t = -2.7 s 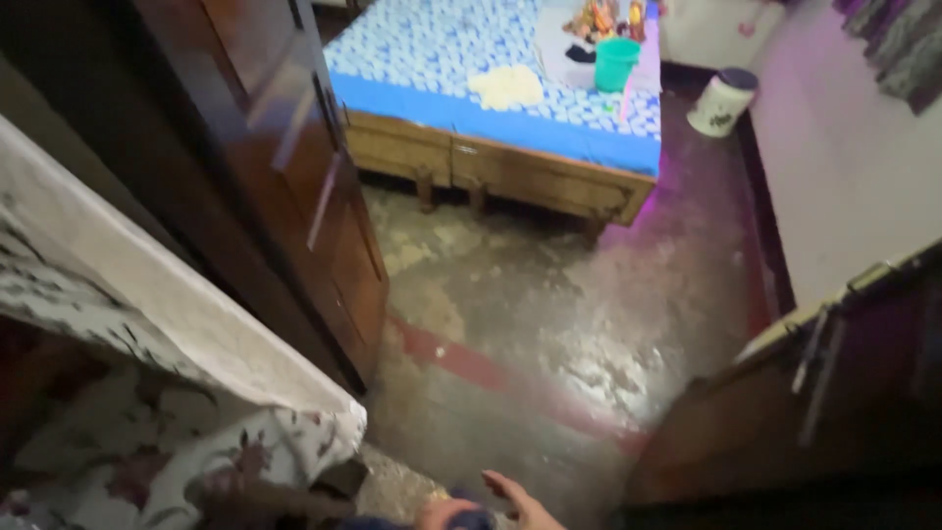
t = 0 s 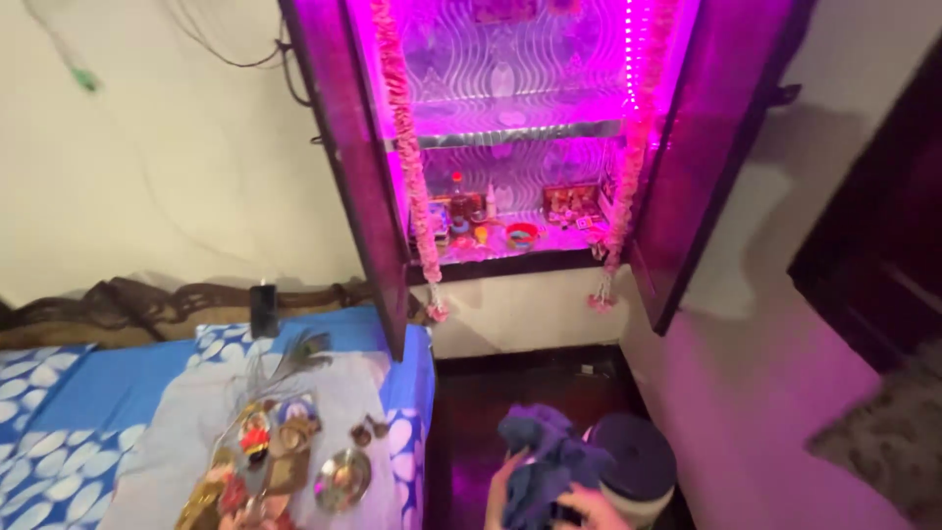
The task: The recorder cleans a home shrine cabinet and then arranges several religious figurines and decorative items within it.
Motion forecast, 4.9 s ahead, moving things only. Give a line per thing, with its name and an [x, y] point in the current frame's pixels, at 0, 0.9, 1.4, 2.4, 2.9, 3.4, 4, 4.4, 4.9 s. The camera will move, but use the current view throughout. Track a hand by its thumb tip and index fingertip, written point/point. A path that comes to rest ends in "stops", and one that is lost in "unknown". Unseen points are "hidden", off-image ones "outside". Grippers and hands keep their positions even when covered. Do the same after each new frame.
dark blue cloth: [548, 468] [477, 105] [446, 108] [585, 97] [594, 112] [459, 115] [487, 111] [482, 109] [428, 78]
right hand: [558, 495]/[550, 474] [551, 108]/[551, 103] [551, 122]/[557, 108] [565, 143]/[571, 123] [601, 105]/[605, 93] [548, 110]/[547, 102] [541, 143]/[538, 135] [512, 132]/[508, 124] [502, 129]/[508, 114]

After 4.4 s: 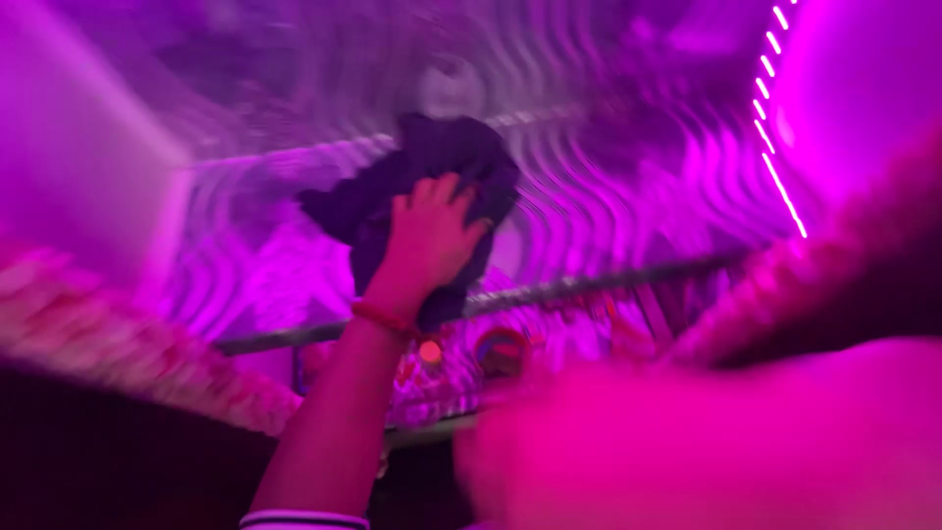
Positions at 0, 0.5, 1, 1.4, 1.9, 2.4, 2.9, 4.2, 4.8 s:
dark blue cloth: [424, 206] [262, 146] [159, 34] [425, 106] [606, 59] outside [637, 136] [409, 253] [442, 262]
left hand: [482, 230]/[467, 189] [226, 105]/[163, 77] outside [500, 72]/[416, 33] [660, 66]/[686, 25] [729, 14]/outside [692, 151]/[686, 146] [482, 275]/[473, 233] [474, 304]/[472, 261]
right hand: [506, 320]/[493, 274] [475, 247]/[486, 195] [479, 255]/[487, 202] [499, 254]/[502, 198] [623, 214]/[637, 180] [640, 209]/[653, 181] [677, 207]/[683, 190] [709, 170]/[692, 161] [680, 164]/[671, 167]

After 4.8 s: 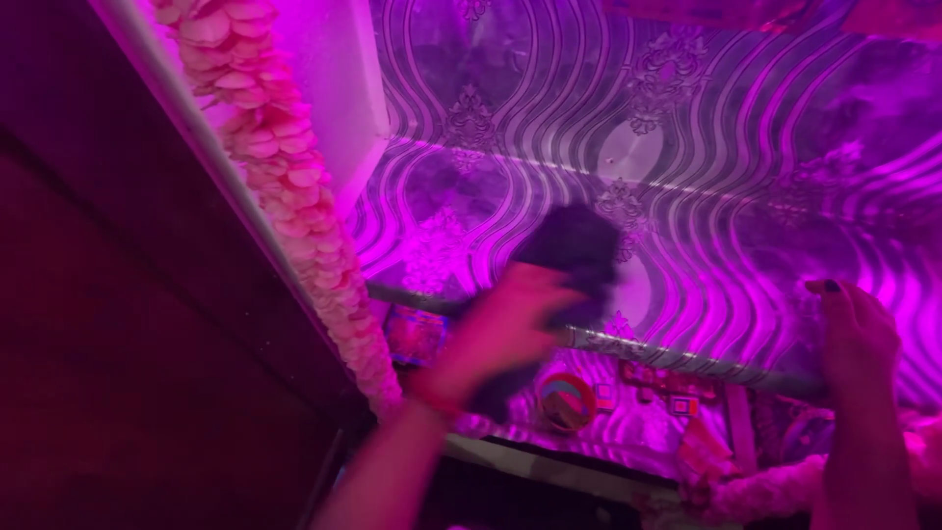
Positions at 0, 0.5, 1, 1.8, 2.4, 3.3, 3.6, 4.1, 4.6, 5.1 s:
dark blue cloth: [548, 287] [549, 247] [400, 211] [406, 206] [393, 231] [615, 269] [759, 267] [733, 315] [548, 506] outside
left hand: [561, 339]/[576, 298] [598, 290]/[603, 256] [427, 174]/[410, 155] [451, 196]/[422, 160] [426, 211]/[399, 185] [678, 299]/[688, 261] [834, 293]/[826, 248] [711, 377]/[783, 353] outside/[576, 479] outside
right hand: [835, 290]/[820, 289] [618, 275]/[631, 244] [598, 285]/[624, 238] [596, 281]/[624, 235] [598, 278]/[626, 231] [825, 350]/[829, 313] [924, 469]/[929, 433] [819, 475]/[821, 457] [560, 526]/[553, 459] outside

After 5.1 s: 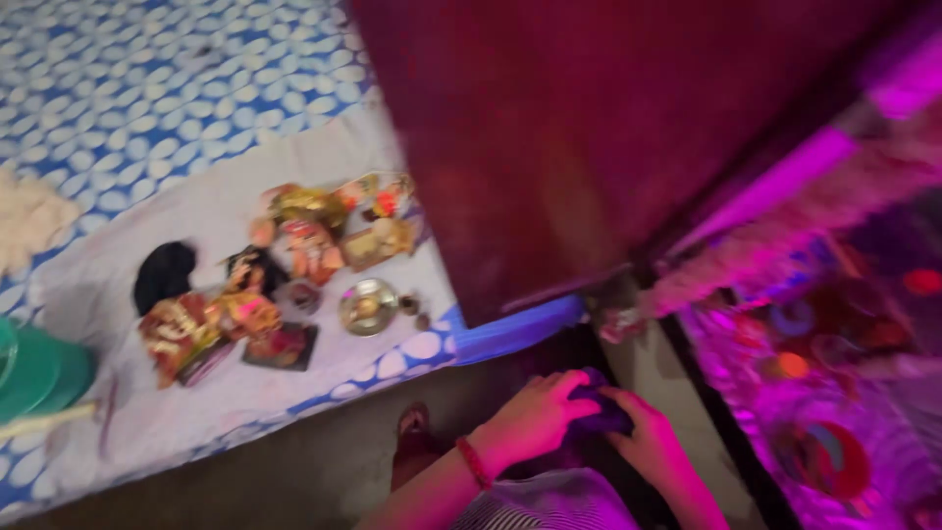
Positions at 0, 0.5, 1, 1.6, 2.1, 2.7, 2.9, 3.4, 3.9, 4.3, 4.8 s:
dark blue cloth: [592, 402] [338, 414] [276, 394] [333, 344] [333, 344] [333, 344] [333, 344] [333, 344] [333, 344] [333, 344] hidden
roll of clear plastic sheet: hidden [15, 434] [15, 434] [15, 434] [27, 413] [8, 409] outside outside [310, 412] outside outside
green-handled scissors: hidden hidden outside outside outside outside outside outside [151, 442] outside [885, 404]
left hand: [569, 426]/[596, 411] [320, 413]/[325, 403] [258, 418]/[263, 403] [162, 448]/[162, 445] [97, 405]/[88, 406] [69, 404]/[70, 406] outside outside [318, 415]/[316, 386] [561, 515]/[561, 498] [802, 412]/[801, 402]
right hand: [607, 433]/[605, 388] [392, 392]/[385, 378] [339, 368]/[330, 362] [261, 371]/[254, 369] [138, 391]/[133, 387] [144, 386]/[142, 382] [101, 374]/[104, 370] [79, 347]/[85, 340] [377, 395]/[381, 374] [557, 527]/[585, 503] outside

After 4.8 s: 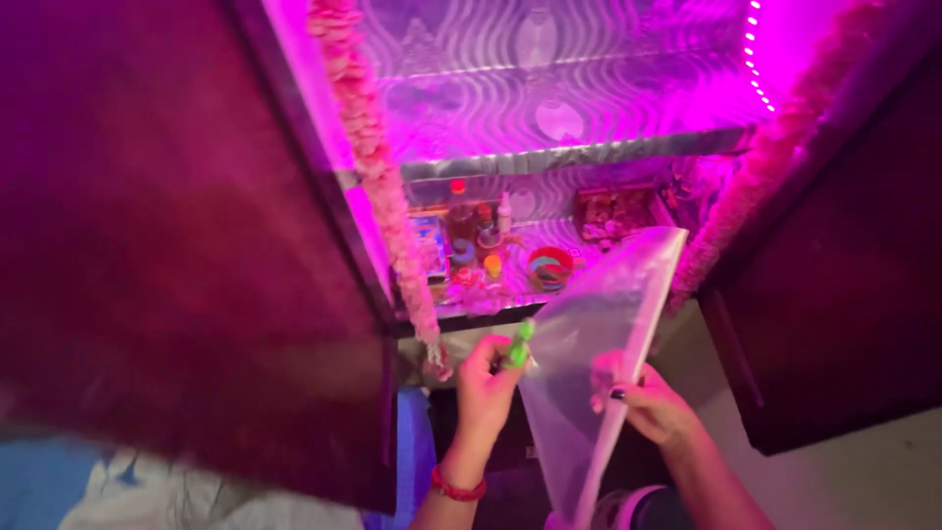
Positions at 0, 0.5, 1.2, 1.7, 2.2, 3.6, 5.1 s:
roll of clear plastic sheet: [627, 380] [632, 314] [683, 288] [687, 266] [698, 233] [656, 166] [649, 177]
green-handled scissors: [518, 349] [457, 266] [449, 276] [423, 305] [436, 298] [536, 126] [649, 18]
left hand: [525, 355]/[519, 352] [466, 299]/[464, 295] [449, 304]/[447, 296] [433, 328]/[429, 324] [443, 319]/[444, 308] [520, 173]/[505, 145] [622, 33]/[628, 24]
right hand: [619, 392]/[604, 366] [637, 331]/[625, 321] [663, 287]/[662, 283] [659, 260]/[653, 256] [661, 229]/[663, 221] [675, 170]/[665, 166] [656, 203]/[644, 201]

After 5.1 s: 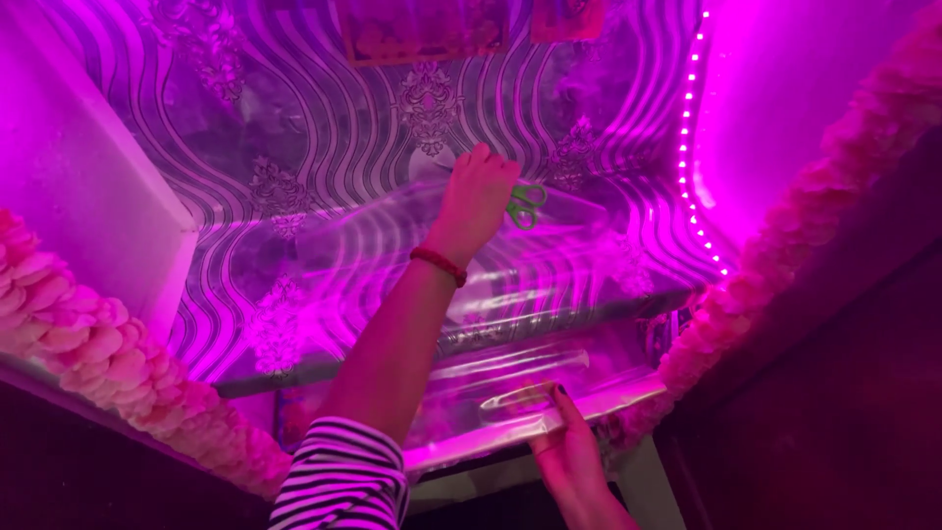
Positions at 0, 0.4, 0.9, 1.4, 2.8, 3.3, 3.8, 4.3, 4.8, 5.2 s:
roll of clear plastic sheet: [533, 421] [540, 420] [545, 400] [542, 393] [517, 403] [522, 412] [530, 413] [553, 414] [570, 406] [570, 407]
green-handled scissors: [520, 203] [513, 217] [515, 208] [488, 262] [407, 372] [518, 378] [523, 375] [320, 469] [277, 522] [257, 523]
left hand: [501, 193]/[507, 183] [496, 226]/[500, 216] [494, 218]/[493, 207] [475, 269]/[479, 239] [404, 380]/[400, 357] [498, 389]/[493, 354] [510, 400]/[518, 368] [297, 493]/[314, 441] outside/[271, 498] outside/[263, 506]
right hand: [562, 392]/[548, 384] [559, 394]/[546, 385] [565, 376]/[559, 372] [566, 367]/[562, 363] [559, 373]/[551, 364] [571, 375]/[568, 364] [575, 373]/[572, 366] [600, 366]/[590, 359] [609, 360]/[599, 355] [608, 361]/[599, 355]

